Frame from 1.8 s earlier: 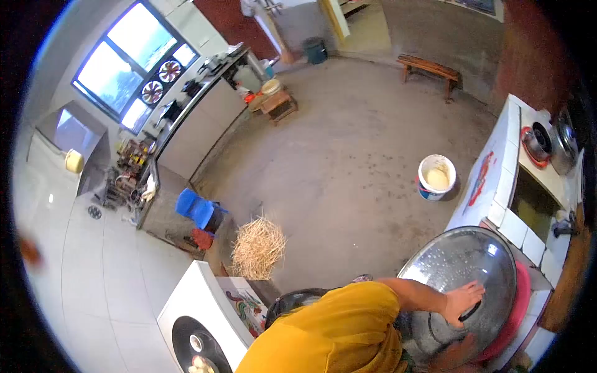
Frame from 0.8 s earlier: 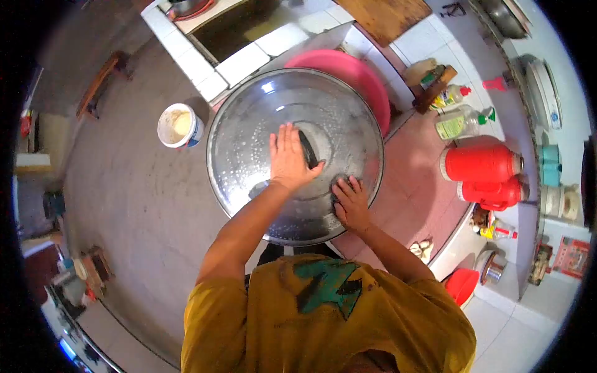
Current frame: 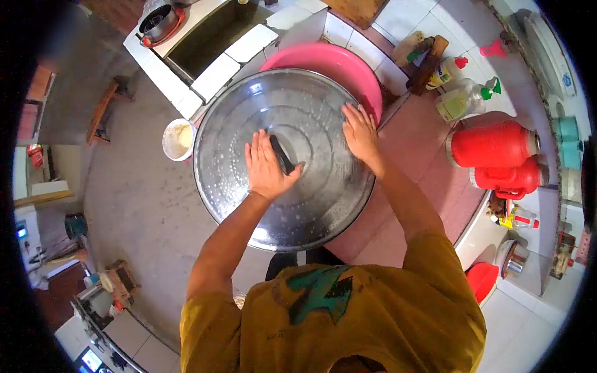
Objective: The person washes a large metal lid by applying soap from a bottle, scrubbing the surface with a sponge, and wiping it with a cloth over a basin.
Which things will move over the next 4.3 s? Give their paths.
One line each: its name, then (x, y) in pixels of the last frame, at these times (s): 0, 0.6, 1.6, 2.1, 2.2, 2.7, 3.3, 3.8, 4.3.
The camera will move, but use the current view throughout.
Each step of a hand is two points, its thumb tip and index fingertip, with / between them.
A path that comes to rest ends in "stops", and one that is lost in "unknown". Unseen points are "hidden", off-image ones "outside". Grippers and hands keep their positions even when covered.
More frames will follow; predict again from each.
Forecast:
large metal lid with black handle: (284, 159) (287, 161) (280, 157) (269, 165) (270, 166) (260, 165) (269, 160) (277, 164) (276, 168)
steel wool scourer: (353, 116) (352, 118) hidden hidden hidden hidden hidden (310, 172) (328, 178)
left hand: (298, 167)/(266, 134) (297, 165)/(266, 133) (297, 166)/(266, 133) (300, 169)/(266, 137) (301, 167)/(267, 136) (294, 169)/(261, 136) (301, 173)/(263, 131) (291, 179)/(269, 131) (273, 169)/(264, 140)
right hand: (345, 126)/(345, 110) (345, 124)/(348, 107) (344, 129)/(342, 112) (347, 116)/(346, 99) (306, 94)/(302, 80) (312, 85)/(309, 77) (304, 157)/(291, 148) (313, 186)/(301, 173) (321, 189)/(312, 178)

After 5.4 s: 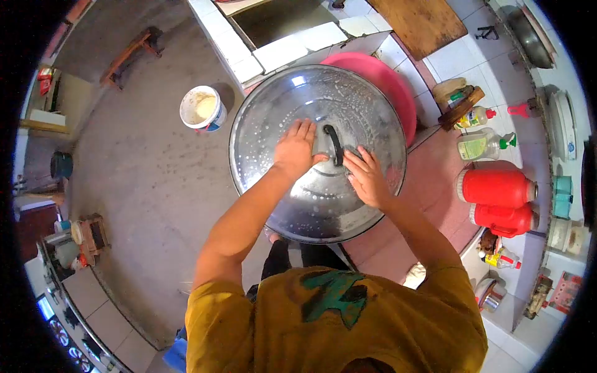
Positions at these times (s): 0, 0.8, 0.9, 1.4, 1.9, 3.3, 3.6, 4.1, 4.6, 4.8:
large metal lid with black handle: (319, 152) (325, 152) (327, 151) (331, 148) (328, 148) (328, 151) (329, 152) stops
steel wool scourer: (354, 162) hidden hidden hidden hidden (383, 170) (385, 167) (388, 162) (390, 157) (376, 191)
left hand: (325, 157)/(313, 124) (324, 167)/(320, 118) stops
right hand: (352, 170)/(345, 155) (371, 141)/(369, 126) (370, 135)/(368, 119) (363, 128)/(359, 113) (327, 108)/(317, 98) (375, 176)/(371, 166) (376, 140)/(373, 132) (382, 163)/(378, 157) (382, 166)/(377, 161) (357, 203)/(354, 199)

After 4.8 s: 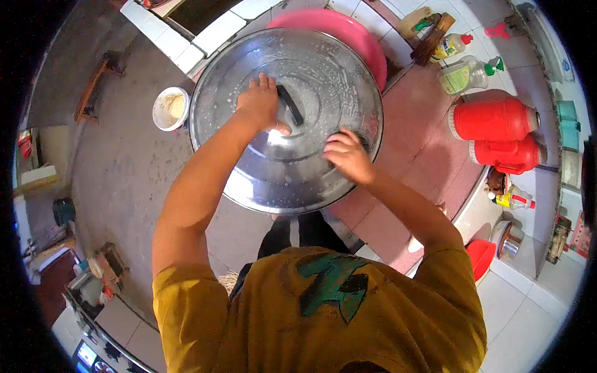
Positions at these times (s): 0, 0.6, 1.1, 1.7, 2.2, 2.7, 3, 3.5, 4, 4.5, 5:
large metal lid with black handle: (286, 118) (278, 122) (273, 121) (268, 122) (262, 121) (265, 117) (267, 116) (275, 113) (285, 113) stops
steel wool scourer: (349, 143) (340, 151) (324, 153) (263, 137) (262, 61) hidden hidden hidden (340, 132) (352, 113) (362, 97)
left hand: (283, 135)/(268, 78) (266, 142)/(240, 113) (259, 116)/(236, 93) (234, 142)/(228, 122) (256, 158)/(224, 125) (257, 156)/(226, 122) (256, 156)/(224, 121) (258, 140)/(233, 88) (261, 142)/(231, 92) (257, 143)/(231, 101) (249, 139)/(232, 106)
right hand: (331, 161)/(326, 157) (327, 165)/(321, 163) (309, 170)/(302, 167) (259, 155)/(246, 152) (255, 76)/(244, 78) (248, 82)/(236, 87) (293, 55)/(284, 56) (323, 124)/(316, 117) (325, 135)/(318, 127) (336, 138)/(331, 128) (354, 96)/(352, 87)

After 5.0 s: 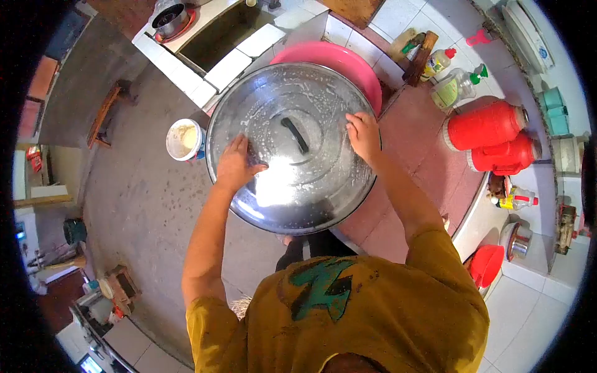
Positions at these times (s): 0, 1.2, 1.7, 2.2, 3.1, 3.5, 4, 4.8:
large metal lid with black handle: (293, 146) (256, 117) (270, 7) (285, 17) (279, 29) (275, 11) (286, 9) (284, 4)
steel wool scourer: (358, 123) hidden hidden hidden hidden (365, 76) (351, 89) (444, 3)
left hand: (261, 167)/(244, 138) (158, 148)/(170, 139) outside outside/(222, 3) (213, 5)/(218, 9) outside outside outside
right hand: (352, 123)/(349, 115) (300, 98)/(315, 89) (321, 27)/(341, 19) (316, 126)/(322, 115) (318, 120)/(326, 118) (371, 72)/(368, 64) (355, 86)/(365, 75) (442, 2)/outside

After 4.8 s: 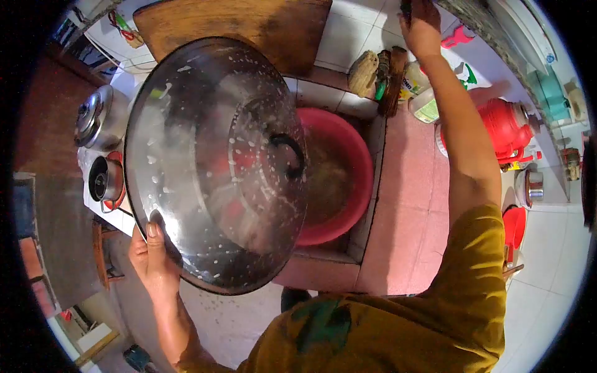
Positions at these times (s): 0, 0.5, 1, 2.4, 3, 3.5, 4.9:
large metal lid with black handle: (218, 165) (227, 167) (230, 179) (244, 205) (258, 201) (244, 184) (244, 168)
beige dishcloth: hidden hidden (335, 182) (239, 224) (296, 251) (333, 175) (317, 173)
left hand: (149, 226)/(156, 207) (144, 224)/(151, 209) (145, 217)/(155, 201) (161, 226)/(177, 206) (162, 218)/(175, 201) (148, 218)/(160, 203) (162, 202)/(142, 188)
right hand: (405, 8)/outside (320, 178)/(320, 160) (340, 178)/(334, 169) (199, 252)/(191, 243) (303, 286)/(295, 286) (329, 192)/(328, 181) (315, 170)/(319, 167)

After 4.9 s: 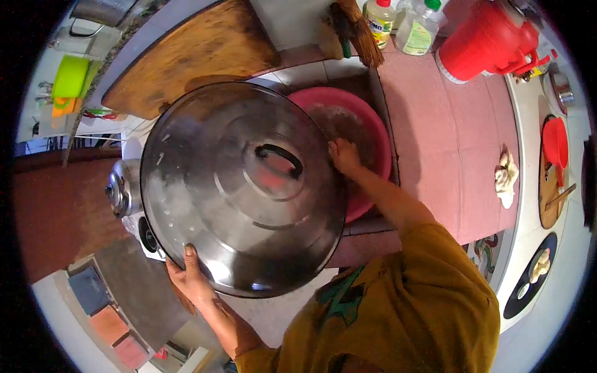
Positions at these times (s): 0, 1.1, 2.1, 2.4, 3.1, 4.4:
large metal lid with black handle: (244, 187) (242, 197) (230, 218) (225, 188) (232, 185) (242, 209)
beige dishcloth: (333, 149) (332, 180) (223, 149) (178, 137) (340, 148) (310, 208)
left hand: (187, 246)/(173, 238) (175, 248)/(173, 234) (178, 239)/(169, 221) (194, 238)/(174, 227) (190, 240)/(171, 232) (174, 249)/(180, 238)
right hand: (329, 148)/(333, 142) (330, 187)/(330, 172) (186, 240)/(173, 231) (165, 130)/(157, 117) (333, 144)/(333, 137) (298, 243)/(292, 223)

